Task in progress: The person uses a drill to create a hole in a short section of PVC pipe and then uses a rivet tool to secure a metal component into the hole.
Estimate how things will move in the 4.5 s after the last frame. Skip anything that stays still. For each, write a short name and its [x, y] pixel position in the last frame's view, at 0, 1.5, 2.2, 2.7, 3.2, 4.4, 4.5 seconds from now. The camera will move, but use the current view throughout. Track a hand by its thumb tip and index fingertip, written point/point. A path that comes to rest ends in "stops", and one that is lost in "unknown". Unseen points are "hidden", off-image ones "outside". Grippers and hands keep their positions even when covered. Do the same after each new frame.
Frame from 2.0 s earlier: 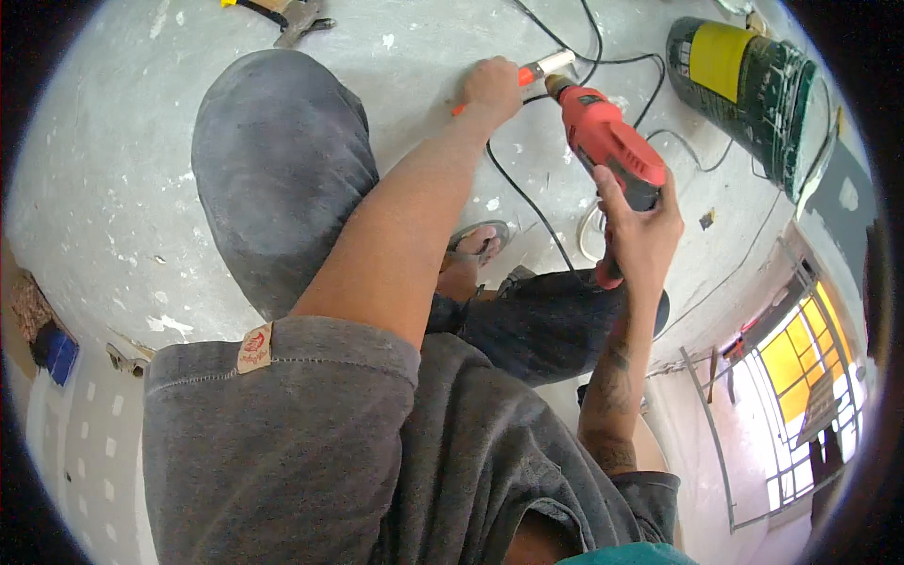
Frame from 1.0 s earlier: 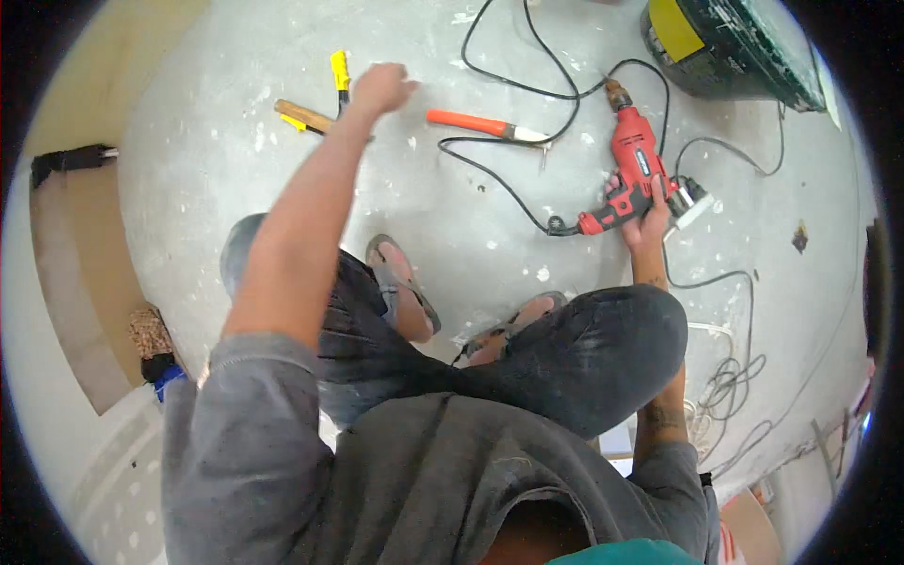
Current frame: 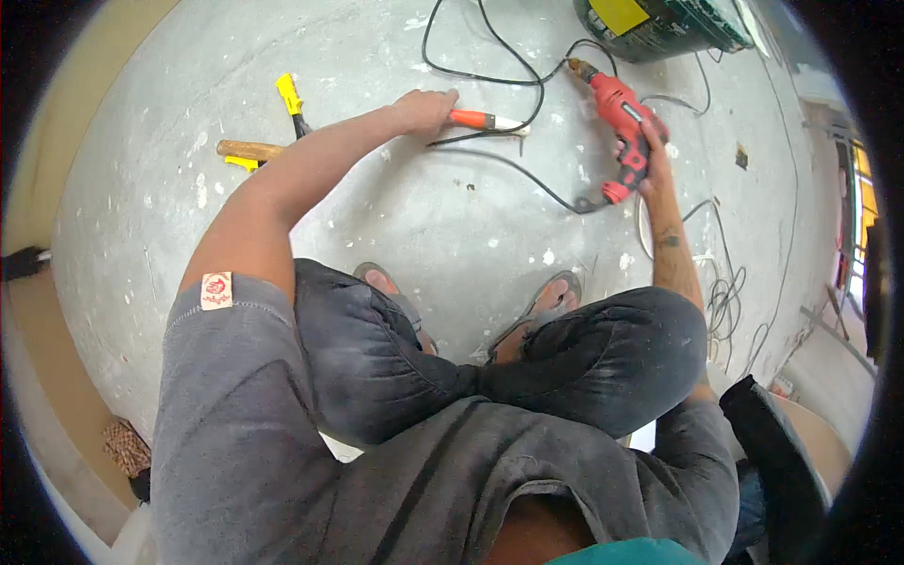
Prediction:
red electric drill: [626, 116] [574, 142] [592, 143] [586, 136] [552, 134] [545, 135] [543, 135]
orange and white PVC pipe: [470, 120] [472, 147] [462, 145] [470, 143] [473, 144] stops
left hand: [442, 122]/[438, 111] [464, 149]/[466, 132] [451, 131]/[448, 123] [461, 144]/[456, 133] [469, 152]/[467, 143] stops
right hand: [644, 120]/[627, 119] [580, 164]/[596, 127] [610, 158]/[621, 138] [596, 152]/[612, 124] [558, 157]/[578, 112] [550, 152]/[575, 120] [550, 153]/[575, 120]

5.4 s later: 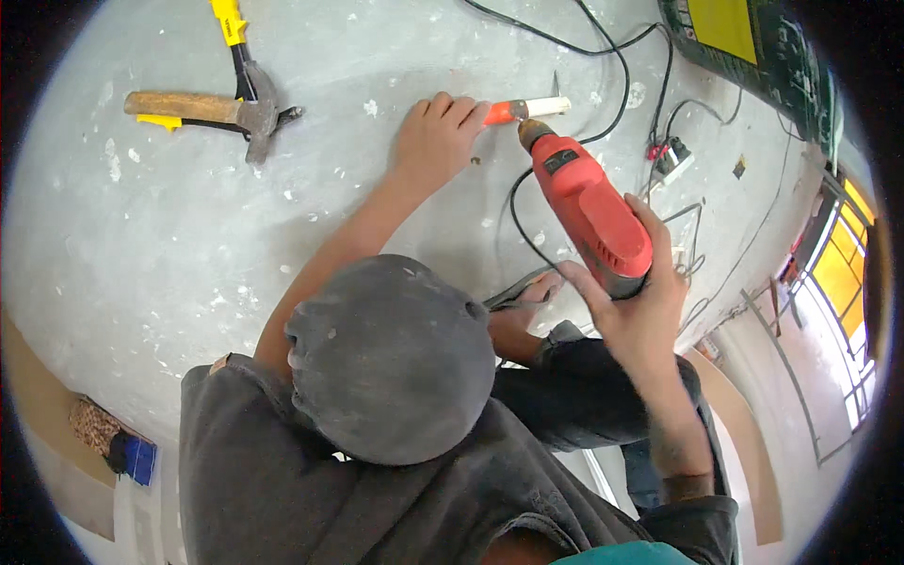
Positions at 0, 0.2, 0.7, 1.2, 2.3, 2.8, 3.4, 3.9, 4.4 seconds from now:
red electric drill: [590, 212] [597, 202] [593, 200] [570, 200] [571, 199] [577, 209] [720, 225] [743, 259] [663, 224]
right hand: [574, 266]/[630, 200] [574, 253]/[632, 203] [575, 253]/[635, 208] [559, 256]/[612, 198] [570, 253]/[620, 194] [574, 270]/[629, 213] [712, 288]/[749, 263] [729, 309]/[761, 281] [665, 276]/[705, 224]

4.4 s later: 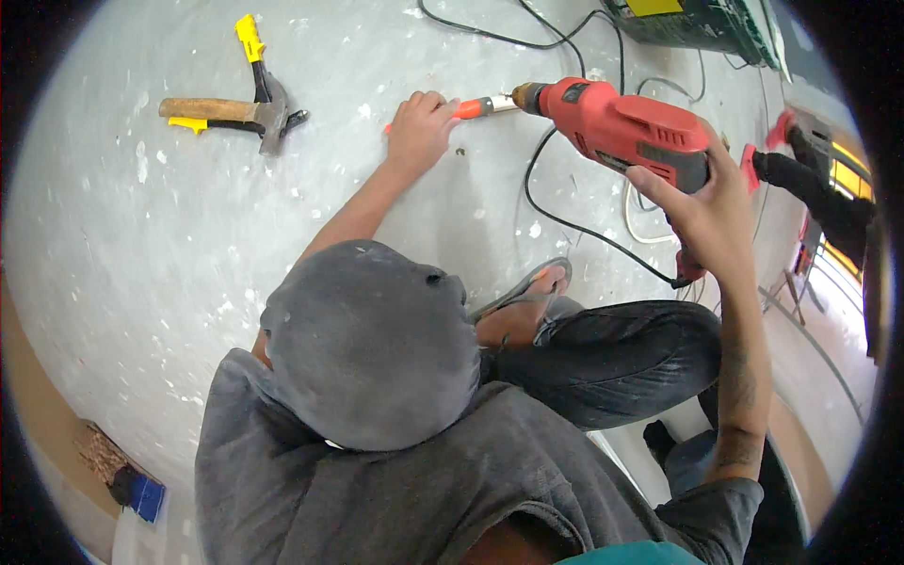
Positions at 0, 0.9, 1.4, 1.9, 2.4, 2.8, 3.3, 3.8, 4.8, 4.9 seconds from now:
red electric drill: [621, 130] [578, 111] [578, 107] [574, 106] [563, 127] [577, 124] [576, 117] [574, 116] stops
right hand: [639, 172]/[663, 124] [593, 134]/[610, 104] [590, 131]/[610, 104] [586, 132]/[608, 102] [578, 163]/[602, 107] [592, 164]/[619, 109] [592, 150]/[616, 104] [584, 151]/[611, 103] [584, 148]/[607, 108] [581, 151]/[603, 111]

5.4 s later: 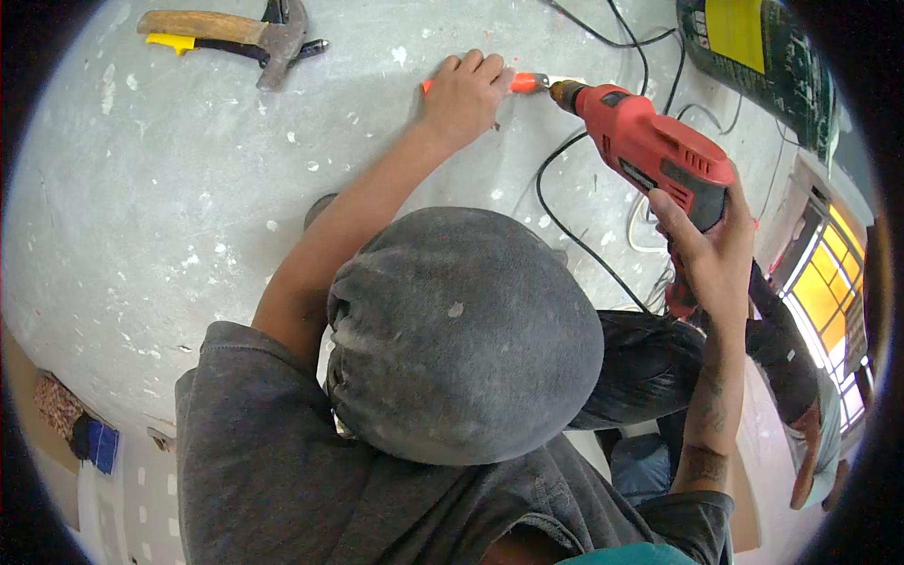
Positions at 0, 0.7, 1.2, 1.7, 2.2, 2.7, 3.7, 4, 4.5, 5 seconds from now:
red electric drill: [653, 145] [646, 146] [651, 144] [641, 146] [626, 147] [622, 148] [772, 243] [768, 249] [780, 273] [751, 261]
orange and white PVC pipe: [517, 83] [520, 83] [524, 84] [521, 83] [524, 84] [523, 84] [489, 82] [493, 63] [497, 56] [518, 67]
left hand: [503, 94]/[508, 74] [502, 91]/[510, 77] [504, 93]/[513, 75] [503, 92]/[512, 74] [500, 97]/[514, 77] [501, 95]/[511, 76] [469, 97]/[483, 70] [458, 65]/[485, 45] [463, 37]/[494, 16] [496, 76]/[512, 57]
right hand: [659, 196]/[687, 158] [648, 196]/[684, 143] [655, 198]/[689, 154] [650, 200]/[679, 139] [646, 204]/[656, 130] [641, 199]/[659, 130] [749, 288]/[779, 274] [739, 280]/[765, 256] [745, 288]/[779, 256] [717, 279]/[758, 237]

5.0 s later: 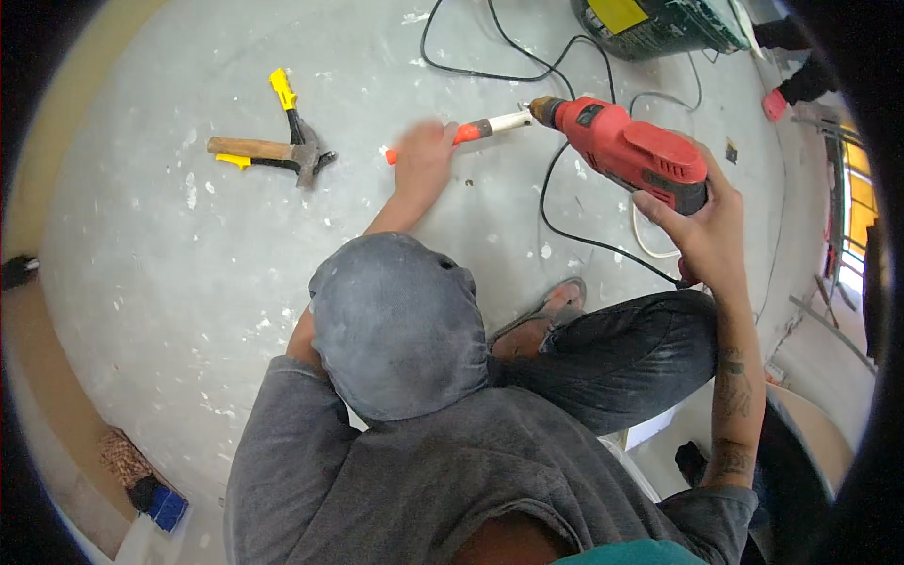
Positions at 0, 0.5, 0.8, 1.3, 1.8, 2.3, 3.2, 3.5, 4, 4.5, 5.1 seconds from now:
red electric drill: [629, 148] [621, 143] [625, 144] [629, 147] [637, 126] [542, 129] [510, 109] stops
orange and white PVC pipe: [463, 133] [453, 131] [461, 127] [467, 121] [440, 134] [385, 121] [422, 96] [508, 106] [587, 176] [584, 216] [584, 216]
black rivet tool with yellow grips: [295, 129] [295, 129] [295, 129] [295, 129] [295, 129] [295, 129] [295, 129] [295, 129] [295, 129] [322, 104] [268, 164]
left hand: [452, 145]/[455, 127] [442, 141]/[449, 123] [443, 139]/[451, 119] [460, 139]/[454, 119] [431, 146]/[436, 126] [373, 135]/[371, 111] [394, 116]/[389, 87] [449, 114]/[430, 105] [554, 175]/[552, 163] [313, 104]/[309, 97] [251, 167]/[247, 150]
right hand: [643, 197]/[666, 139] [641, 190]/[665, 134] [641, 194]/[663, 137] [641, 194]/[663, 137] [658, 165]/[667, 143] [561, 141]/[529, 136] [512, 120]/[488, 129] [521, 204]/[514, 203] [573, 212]/[577, 212] [637, 247]/[629, 238] unknown

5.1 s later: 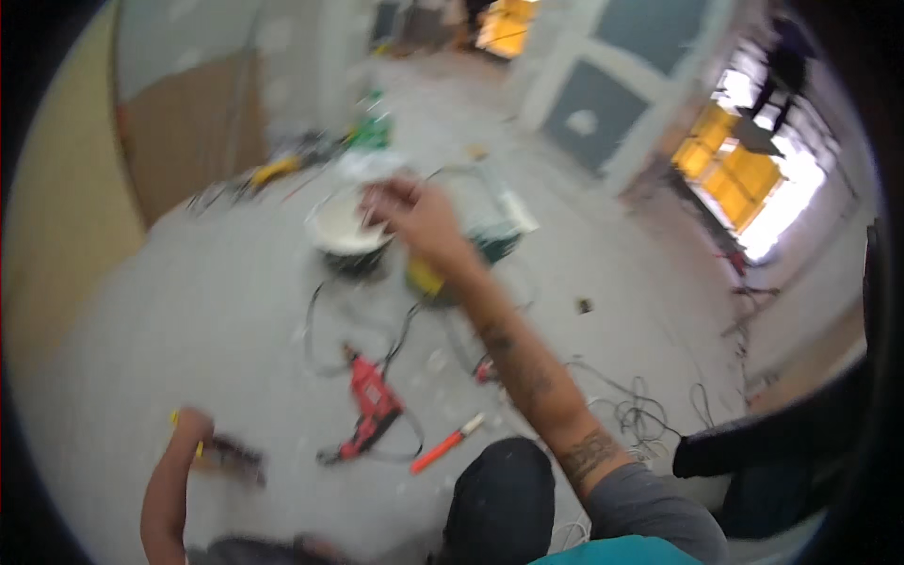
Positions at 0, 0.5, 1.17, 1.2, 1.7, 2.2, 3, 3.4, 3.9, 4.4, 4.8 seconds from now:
orange and white PVC pipe: [446, 445] [446, 445] [446, 445] [446, 445] [446, 445] [446, 445] [452, 429] [455, 429] [459, 427] [446, 413] [454, 416]
black rivet tool with yellow grips: [219, 445] [180, 337] [209, 312] [209, 312] [201, 302] [532, 386] [494, 448] [485, 450] [494, 447] [475, 432] [476, 435]
small metal rivet: [369, 215] [233, 212] [243, 204] [243, 204] [198, 192] [355, 332] [478, 416] [467, 418] hidden hidden hidden
left hand: [206, 445]/[201, 430] [181, 394]/[172, 386] [207, 372]/[187, 352] [207, 372]/[187, 353] [198, 369]/[191, 369] [537, 333]/[512, 325] [447, 450]/[437, 445] [452, 450]/[443, 445] [451, 449]/[450, 446] [444, 435]/[440, 431] [457, 438]/[453, 435]
right hand: [367, 203]/[366, 190] [251, 205]/[252, 193] [257, 198]/[262, 196] [257, 198]/[261, 196] [248, 222]/[258, 196] [613, 310]/[534, 259] [488, 440]/[490, 446] [476, 441]/[479, 447] [478, 437]/[491, 440] [462, 404]/[472, 412] [465, 409]/[483, 408]

